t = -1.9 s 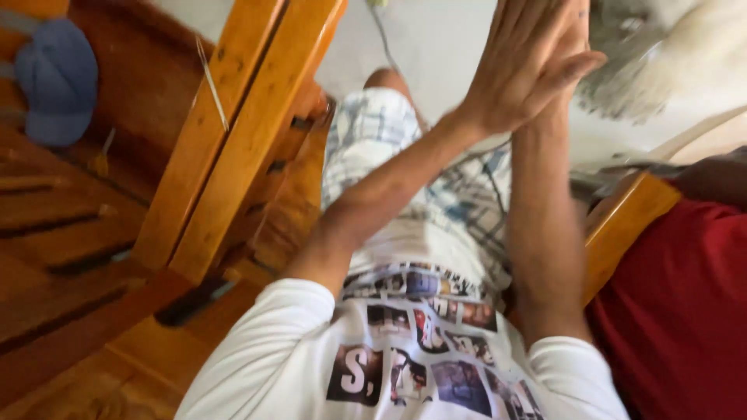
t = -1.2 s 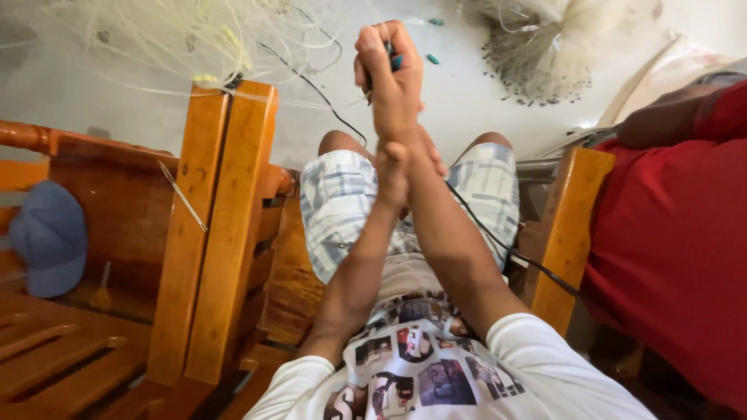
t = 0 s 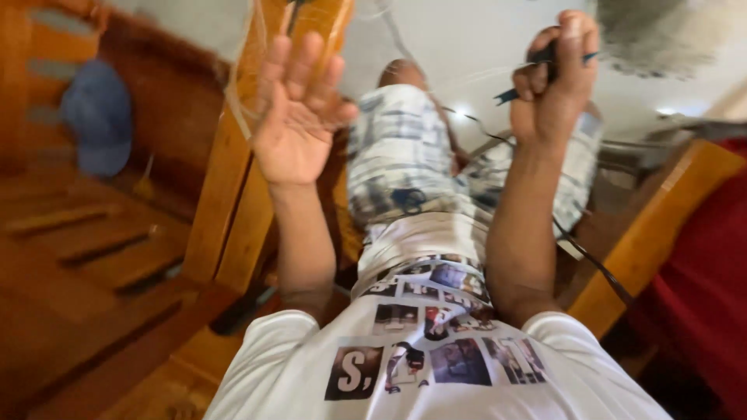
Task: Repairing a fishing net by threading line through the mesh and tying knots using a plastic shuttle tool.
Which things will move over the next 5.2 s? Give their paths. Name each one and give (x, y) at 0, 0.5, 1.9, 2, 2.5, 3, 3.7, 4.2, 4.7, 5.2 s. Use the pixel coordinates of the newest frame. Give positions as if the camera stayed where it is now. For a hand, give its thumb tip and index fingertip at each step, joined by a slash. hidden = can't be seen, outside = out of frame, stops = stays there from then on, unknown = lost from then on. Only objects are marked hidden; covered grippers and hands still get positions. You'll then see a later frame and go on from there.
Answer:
blue plastic netting shuttle: (546, 72) (545, 79) (376, 117) (378, 115) (350, 116) (342, 137) (400, 127) (402, 138) (401, 149) (407, 147)
clear nylon fishing net with line: (292, 52) (238, 91) (286, 91) (282, 90) (254, 120) (245, 124) (301, 134) (305, 148) (323, 148) (332, 146)
left hand: (277, 86)/(282, 38) (234, 119)/(223, 86) (273, 127)/(280, 103) (288, 122)/(290, 98) (273, 145)/(275, 141) (269, 146)/(261, 144) (299, 150)/(304, 150) (336, 159)/(325, 156) (303, 166)/(300, 157) (329, 160)/(322, 155)
right hand: (571, 25)/(563, 24) (570, 40)/(561, 38) (331, 117)/(329, 114) (334, 114)/(334, 111) (302, 129)/(293, 111) (299, 154)/(286, 132) (373, 131)/(369, 136) (367, 150)/(363, 145) (356, 155)/(358, 161) (361, 151)/(363, 154)

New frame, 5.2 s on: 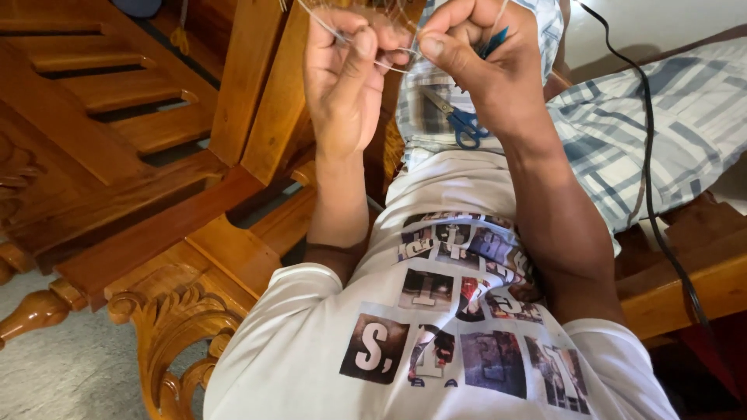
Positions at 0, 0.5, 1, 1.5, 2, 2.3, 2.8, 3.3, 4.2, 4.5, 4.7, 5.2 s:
blue plastic netting shuttle: (494, 43) (475, 42) (479, 50) (488, 51) (491, 52) (496, 49) (499, 45) (496, 53) (491, 34) (540, 38) hidden hidden
blue-handled scissors: (458, 120) (458, 120) (458, 120) (458, 120) (458, 120) (458, 120) (458, 120) (458, 120) (458, 120) (458, 120) (454, 115) (444, 102)
clear nylon fishing net with line: (383, 19) (380, 17) (384, 24) (387, 28) (393, 23) (396, 18) (398, 23) (384, 33) (349, 6) (329, 17) (329, 12) (332, 18)
left hand: (372, 42)/(364, 32) (378, 41)/(368, 28) (365, 47)/(359, 39) (367, 46)/(366, 39) (413, 60)/(396, 52) (407, 60)/(384, 56) (414, 67)/(420, 42) (403, 75)/(422, 68) (397, 48)/(424, 39) (384, 43)/(415, 32) (382, 38)/(415, 30) (393, 64)/(413, 53)
right hand: (424, 36)/(425, 40) (408, 40)/(389, 2) (414, 56)/(417, 61) (429, 57)/(428, 61) (431, 57)/(429, 58) (430, 52)/(431, 57) (435, 47)/(437, 63) (432, 58)/(433, 61) (415, 30)/(433, 1) (479, 14)/(485, 26) (426, 108)/(437, 88) (451, 106)/(426, 95)

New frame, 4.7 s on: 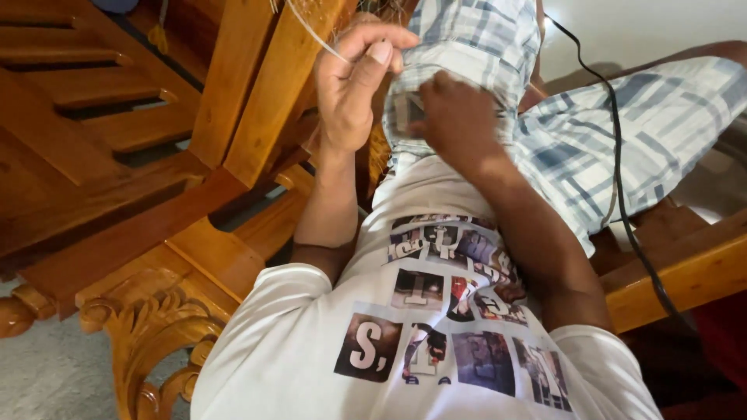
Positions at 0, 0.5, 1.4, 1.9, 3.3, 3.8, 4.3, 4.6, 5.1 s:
blue plastic netting shuttle: hidden hidden (472, 107) (465, 28) (455, 28) (486, 27) (525, 56) (493, 96) (479, 69)
blue-handled scissors: (443, 124) (433, 111) (422, 62) (467, 71) (445, 96) (454, 93) (483, 104) (446, 99) (438, 112)
clear nylon fishing net with line: (333, 20) (335, 26) (333, 45) (317, 30) (317, 21) (349, 11) (327, 22) (329, 25) (338, 32)
left hand: (384, 47)/(413, 42) (393, 72)/(410, 63) (400, 78)/(410, 65) (358, 62)/(387, 60) (321, 51)/(354, 43) (361, 51)/(378, 25) (377, 62)/(378, 36) (379, 71)/(381, 39) (375, 82)/(383, 57)
right hand: (414, 117)/(424, 98) (441, 115)/(418, 104) (410, 76)/(440, 59) (398, 27)/(412, 51) (388, 30)/(397, 48) (422, 21)/(419, 28) (486, 39)/(449, 16) (418, 102)/(410, 59) (391, 86)/(395, 80)

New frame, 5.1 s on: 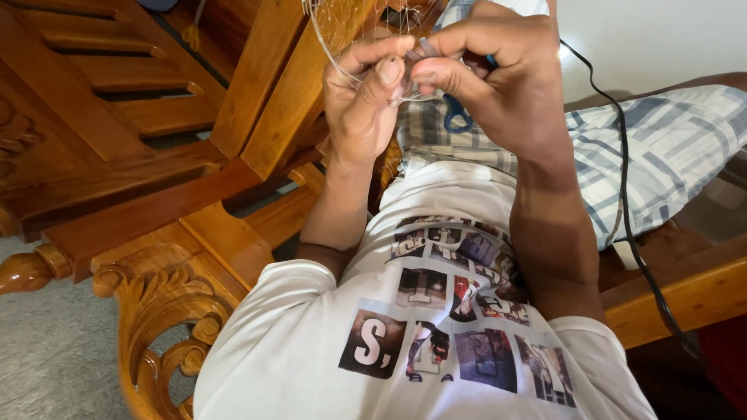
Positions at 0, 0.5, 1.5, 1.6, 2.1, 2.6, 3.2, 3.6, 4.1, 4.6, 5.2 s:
blue plastic netting shuttle: (491, 61) (472, 74) (483, 40) (483, 41) (473, 49) outside outside outside outside outside outside
blue-handled scissors: (451, 99) (421, 51) (457, 91) (457, 90) (456, 89) (459, 74) (458, 57) (436, 30) (447, 17) (431, 43) (436, 62)
clear nylon fishing net with line: (362, 21) (365, 24) (353, 24) (353, 24) (348, 26) (321, 5) outside outside outside outside outside
left hand: (393, 71)/(402, 47) (391, 70)/(402, 48) (392, 63)/(400, 36) (393, 63)/(399, 36) (394, 63)/(401, 40) (350, 49)/(356, 36) (343, 35)/(349, 25) (346, 17)/(358, 10) outside outside outside
right hand: (408, 72)/(412, 68) (411, 60)/(406, 62) (415, 56)/(406, 54) (413, 53)/(408, 55) (410, 42)/(413, 64) outside/(383, 5) outside outside outside outside outside

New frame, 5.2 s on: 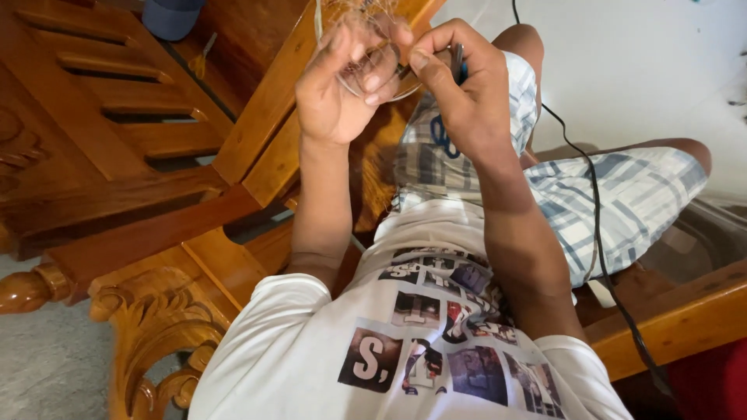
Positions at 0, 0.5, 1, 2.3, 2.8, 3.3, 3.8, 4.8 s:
blue plastic netting shuttle: (463, 70) (511, 52) (524, 78) (535, 122) (521, 130) (509, 105) (531, 108) hidden
blue-handled scissors: (447, 123) (474, 106) (481, 123) (488, 154) (486, 163) (474, 145) (482, 146) (454, 129)
clear nylon fishing net with line: (364, 29) (332, 19) outside (440, 69) (431, 79) (431, 67) (437, 61) (406, 72)
left hand: (347, 34)/(359, 56) (317, 45)/(312, 57) (303, 41)/(310, 9) (434, 89)/(440, 92) (416, 95)/(421, 103) (430, 97)/(433, 92) (437, 99)/(439, 104) (407, 101)/(401, 107)
right hand: (418, 49)/(420, 63) (476, 26)/(476, 33) (488, 61)/(483, 71) (495, 100)/(496, 103) (485, 108)/(478, 115) (473, 89)/(462, 84) (500, 90)/(487, 99) (463, 139)/(450, 137)

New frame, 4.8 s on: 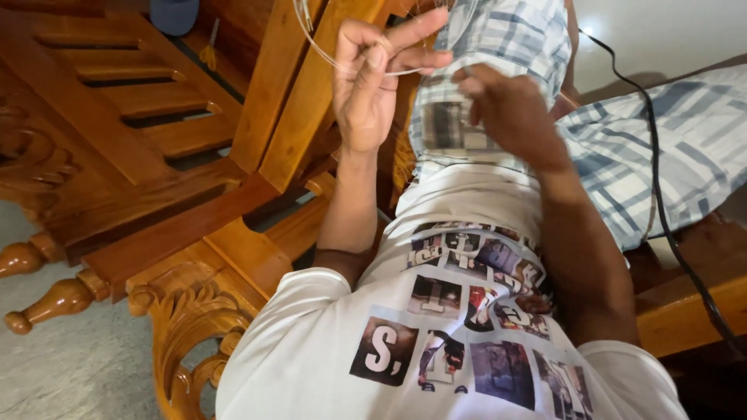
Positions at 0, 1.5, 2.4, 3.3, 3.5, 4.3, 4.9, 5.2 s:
blue plastic netting shuttle: hidden hidden hidden (546, 67) (527, 70) hidden hidden hidden
blue-handled scissors: (462, 77) (442, 67) (426, 50) (483, 19) (471, 30) (436, 28) (431, 45) (438, 42)
clear nylon fishing net with line: (379, 18) (375, 10) (364, 15) outside outside (361, 0) (359, 7) (354, 12)
left hand: (385, 52)/(381, 61) (396, 48)/outside (406, 58)/(415, 55) (430, 20)/outside (431, 26)/outside (429, 45)/(425, 19) (424, 43)/(414, 25) (419, 42)/(409, 23)
right hand: (474, 87)/(459, 87) (433, 75)/(437, 58) (424, 53)/(450, 69) (470, 37)/(478, 17) (452, 37)/(465, 42) (437, 27)/(455, 32) (414, 64)/(441, 45) (419, 46)/(454, 48)

